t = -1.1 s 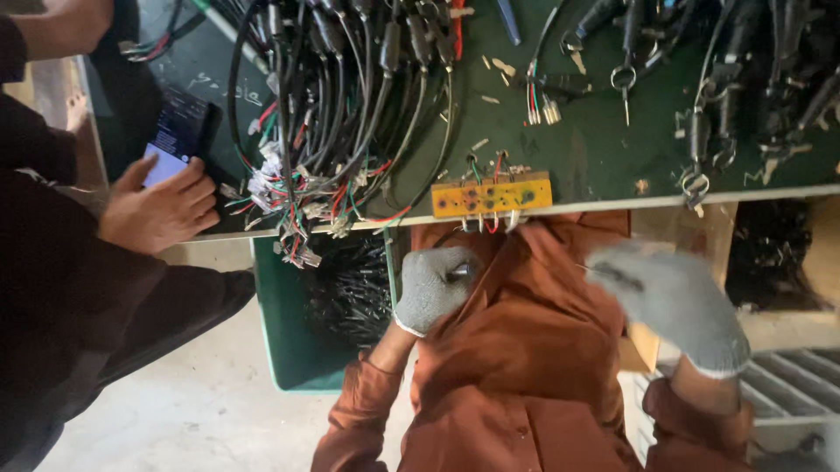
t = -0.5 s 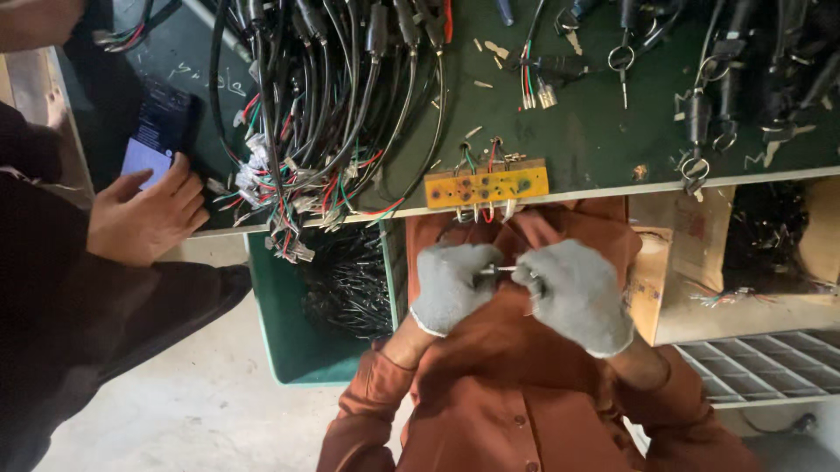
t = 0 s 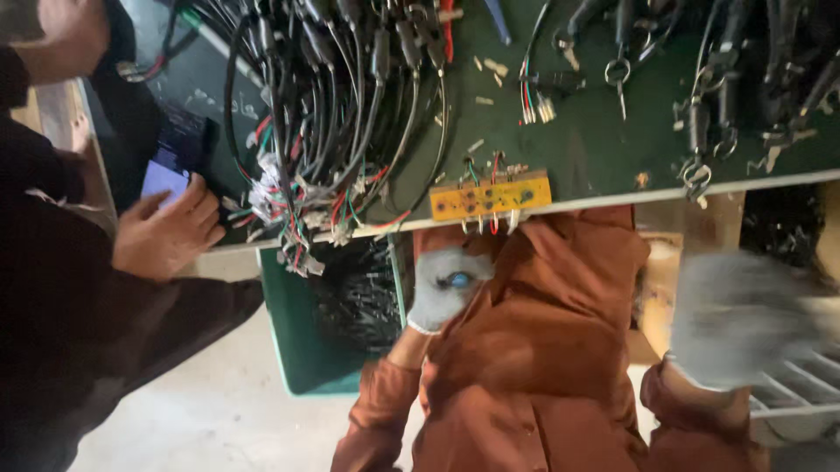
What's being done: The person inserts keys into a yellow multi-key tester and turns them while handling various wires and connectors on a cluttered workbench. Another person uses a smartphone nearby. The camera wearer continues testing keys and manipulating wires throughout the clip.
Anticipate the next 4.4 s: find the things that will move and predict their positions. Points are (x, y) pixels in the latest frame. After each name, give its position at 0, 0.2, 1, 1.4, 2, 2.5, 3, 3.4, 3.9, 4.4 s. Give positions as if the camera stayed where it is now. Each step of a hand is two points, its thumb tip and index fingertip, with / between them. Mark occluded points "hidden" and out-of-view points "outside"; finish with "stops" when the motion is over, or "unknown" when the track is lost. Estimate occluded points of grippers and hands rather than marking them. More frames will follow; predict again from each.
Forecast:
black ignition switch with cable: (458, 279) (482, 282) (515, 297) (331, 55) (314, 84) stops
metal keys on a ring: (528, 287) (531, 290) hidden hidden (291, 33) stops
black ignition switch with cable and keys: (623, 22) (623, 22) (623, 22) (623, 22) (607, 247) (512, 303) (524, 255) (519, 255) (510, 253) (498, 247)
left hand: (479, 276)/(485, 272) (509, 270)/(506, 275) (526, 311)/(533, 270) (384, 171)/(358, 138) (493, 265)/(493, 237) (476, 252)/(452, 204) (507, 254)/(510, 234) (499, 242)/(501, 240) (501, 229)/(496, 241) (484, 230)/(474, 243)
right hand: (659, 296)/(666, 287) (541, 291)/(538, 280) (550, 296)/(568, 303) (573, 109)/(594, 75) (571, 239)/(575, 243) (513, 308)/(510, 305) (538, 248)/(533, 224) (531, 236)/(520, 237) (519, 225)/(522, 231) (501, 236)/(507, 236)

